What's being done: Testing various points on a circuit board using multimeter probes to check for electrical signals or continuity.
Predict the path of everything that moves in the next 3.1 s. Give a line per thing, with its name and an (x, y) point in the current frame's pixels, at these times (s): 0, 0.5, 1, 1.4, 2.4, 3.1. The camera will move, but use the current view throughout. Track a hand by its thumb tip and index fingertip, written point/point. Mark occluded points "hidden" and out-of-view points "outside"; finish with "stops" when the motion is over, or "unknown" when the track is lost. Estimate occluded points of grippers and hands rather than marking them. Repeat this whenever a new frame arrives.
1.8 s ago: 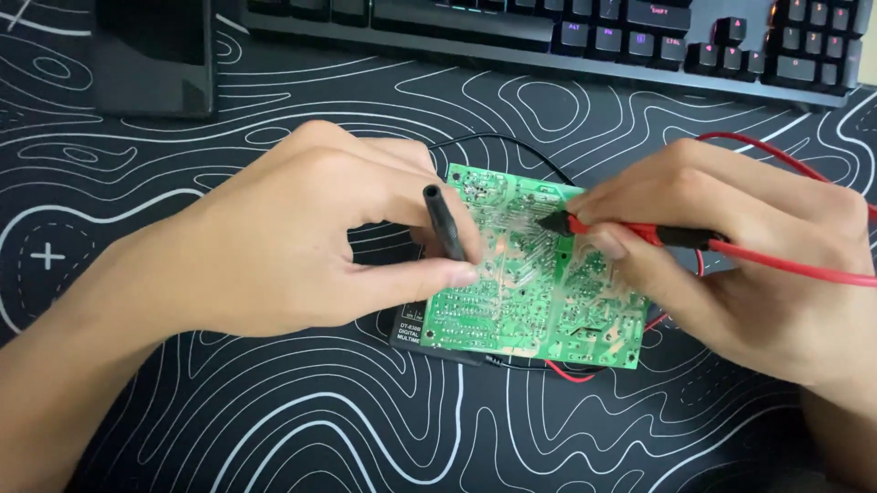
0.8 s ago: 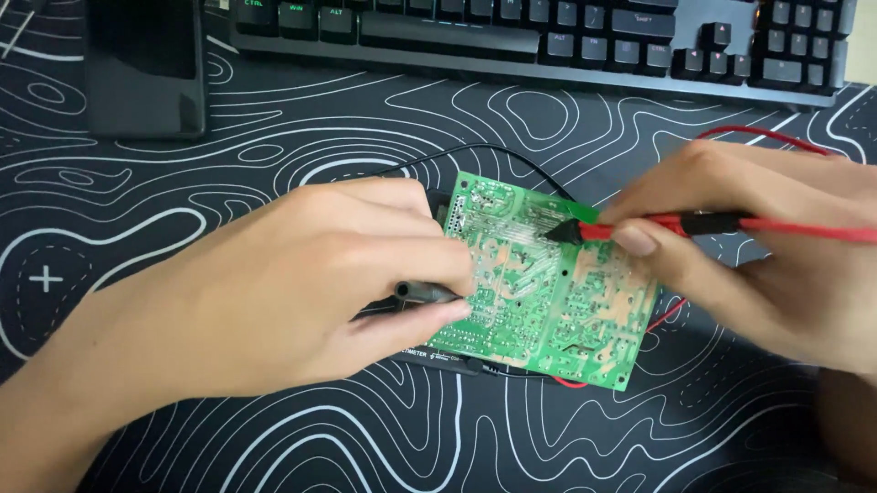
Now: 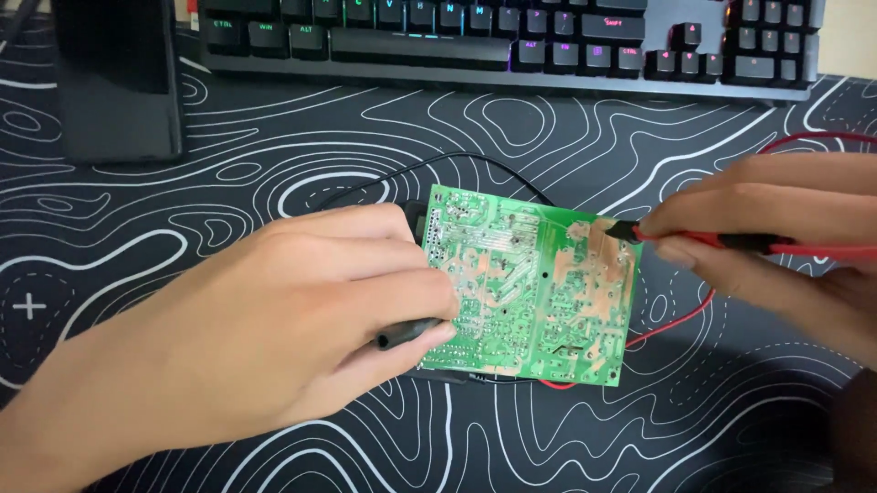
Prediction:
red multimeter probe: (696, 240) (682, 240) (684, 226) (687, 225) (703, 233) (703, 234)
black multimeter probe: (411, 331) (434, 320) (397, 286) (400, 289) (388, 311) (390, 356)
left hand: (440, 341)/(412, 341) (461, 343)/(447, 339) (432, 318)/(443, 315) (438, 325)/(450, 315) (430, 336)/(441, 316) (430, 352)/(392, 358)

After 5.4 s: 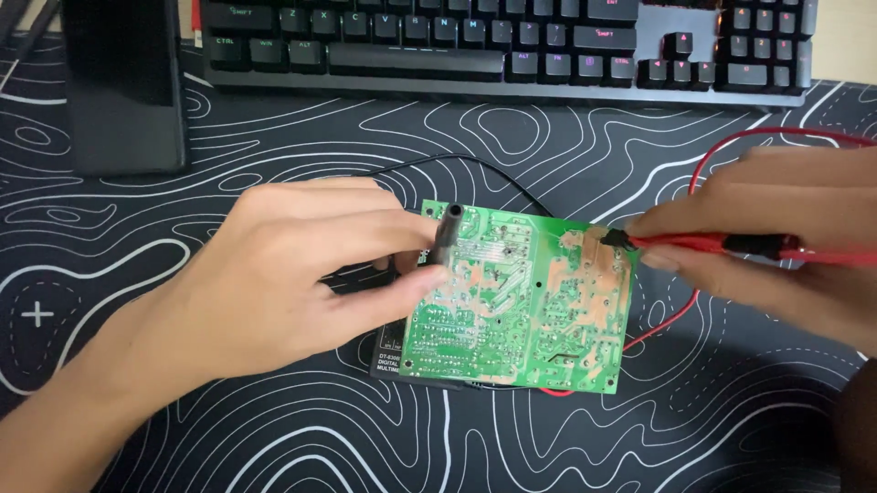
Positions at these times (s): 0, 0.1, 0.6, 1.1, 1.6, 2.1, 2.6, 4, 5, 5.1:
red multimeter probe: (695, 242) (700, 250) (654, 275) (645, 276) (617, 284) (614, 281) (606, 293) (640, 292) (673, 323) (674, 323)
black multimeter probe: (445, 240) (456, 260) (414, 279) (398, 280) (401, 278) (401, 274) (408, 248) (354, 154) (395, 125) (401, 120)
left hand: (444, 280)/(441, 257) (444, 283)/(445, 265) (427, 286)/(421, 289) (425, 288)/(426, 286) (425, 289)/(426, 288) (424, 291)/(426, 290) (424, 281)/(428, 283) (398, 205)/(426, 194) (424, 191)/(436, 209) (426, 188)/(438, 201)
right hand: (652, 269)/(626, 230) (657, 283)/(615, 241) (617, 292)/(586, 264) (610, 297)/(577, 271) (582, 306)/(556, 275) (583, 308)/(550, 275) (566, 313)/(542, 278) (589, 284)/(621, 298) (636, 327)/(616, 299) (643, 331)/(621, 300)

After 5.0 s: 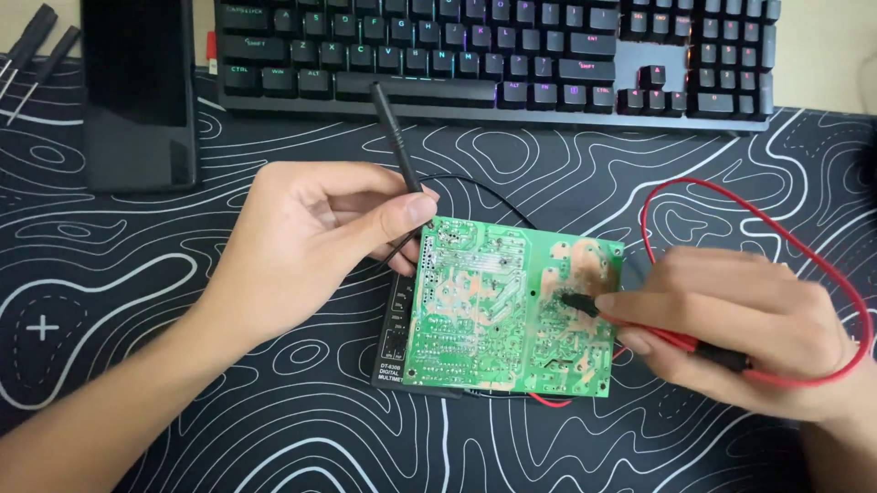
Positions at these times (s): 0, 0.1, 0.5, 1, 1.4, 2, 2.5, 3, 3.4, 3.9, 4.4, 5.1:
red multimeter probe: (655, 330) (656, 331) (688, 331) (702, 316) (701, 311) (673, 283) (677, 227) (654, 237) (650, 235) (644, 239) stops
black multimeter probe: (400, 151) (406, 146) (425, 140) (431, 147) (444, 151) (448, 150) (441, 152) (437, 146) stops
left hand: (427, 210)/(437, 226) (429, 207)/(438, 219) (435, 211)/(434, 212) (430, 235)/(431, 212) (430, 240)/(437, 212) (432, 228)/(435, 219) stops
right hand: (622, 335)/(603, 309) (628, 338)/(607, 310) (658, 325)/(643, 316) (667, 302)/(666, 317) (666, 296)/(667, 316) (652, 279)/(629, 266) (675, 224)/(642, 215) (645, 240)/(616, 227) (644, 230)/(610, 220) (639, 236)/(605, 230) (632, 244)/(597, 239) (635, 241)/(599, 235)

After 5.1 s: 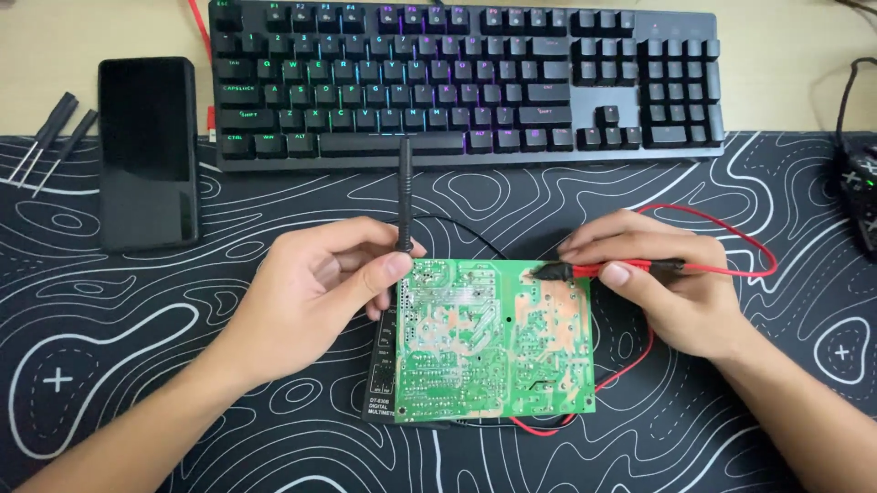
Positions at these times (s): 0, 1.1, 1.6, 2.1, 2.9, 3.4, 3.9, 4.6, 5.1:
red multimeter probe: (608, 270) (577, 296) (575, 294) (575, 300) (575, 305) (576, 311) (578, 309) (581, 311) (581, 321)
right hand: (601, 267)/(570, 263) (571, 298)/(544, 275) (567, 293)/(542, 272) (570, 302)/(542, 278) (569, 308)/(538, 286) (571, 315)/(540, 291) (575, 314)/(543, 291) (575, 317)/(545, 295) (575, 324)/(543, 303)

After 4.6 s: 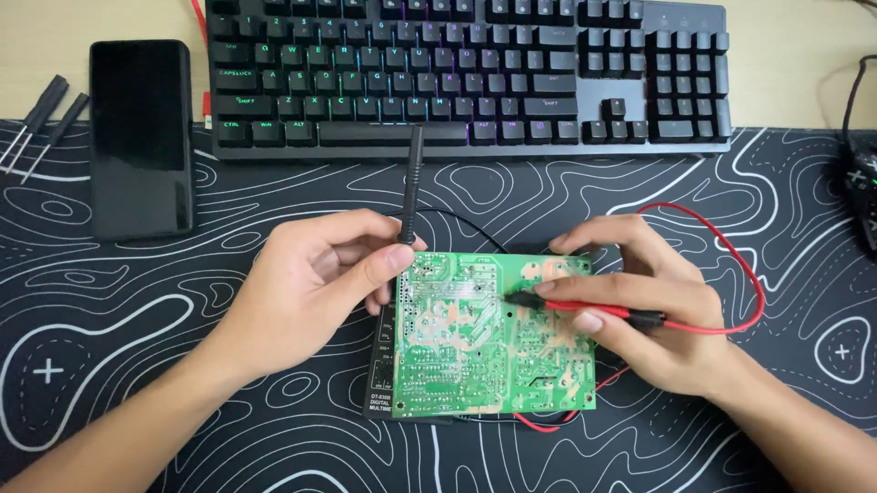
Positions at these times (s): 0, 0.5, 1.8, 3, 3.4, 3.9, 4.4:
red multimeter probe: (585, 308) (585, 318) (645, 249) (575, 313) (575, 323) stops
right hand: (579, 314)/(548, 291) (579, 321)/(547, 299) (639, 249)/(603, 234) (578, 316)/(535, 304) (577, 328)/(536, 315) (567, 339)/(530, 320) (567, 338)/(533, 317)

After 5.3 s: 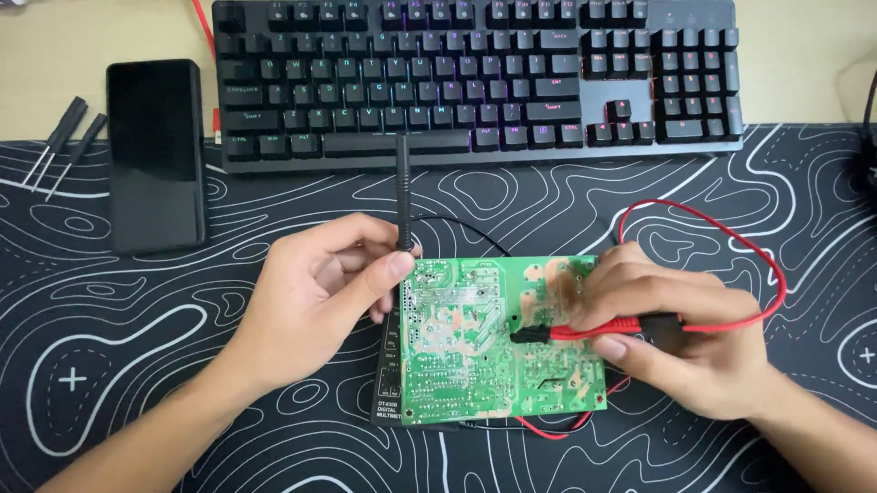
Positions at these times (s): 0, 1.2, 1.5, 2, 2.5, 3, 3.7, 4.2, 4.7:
green circuit board: (502, 338) (503, 328) (502, 326) (499, 324) (496, 318) (497, 319) (493, 333) (496, 340) (490, 341)
red multimeter probe: (596, 329) (647, 326) (686, 292) (682, 295) (682, 315) (668, 324) (637, 336) (621, 346) (604, 375)
black multimeter probe: (404, 194) (379, 206) (383, 201) (382, 196) (379, 188) (386, 190) (385, 195) (386, 205) (381, 209)
left hand: (406, 268)/(408, 261) (403, 274)/(410, 273) (397, 266)/(406, 262) (394, 263)/(406, 260) (395, 260)/(401, 258) (396, 265)/(395, 267) (399, 265)/(391, 275) stops
right hand: (593, 346)/(579, 329) (659, 323)/(637, 329) (694, 280)/(674, 295) (690, 283)/(674, 296) (681, 299)/(668, 306) (669, 315)/(650, 315) (643, 330)/(620, 331) (628, 343)/(606, 338) (604, 383)/(581, 368)

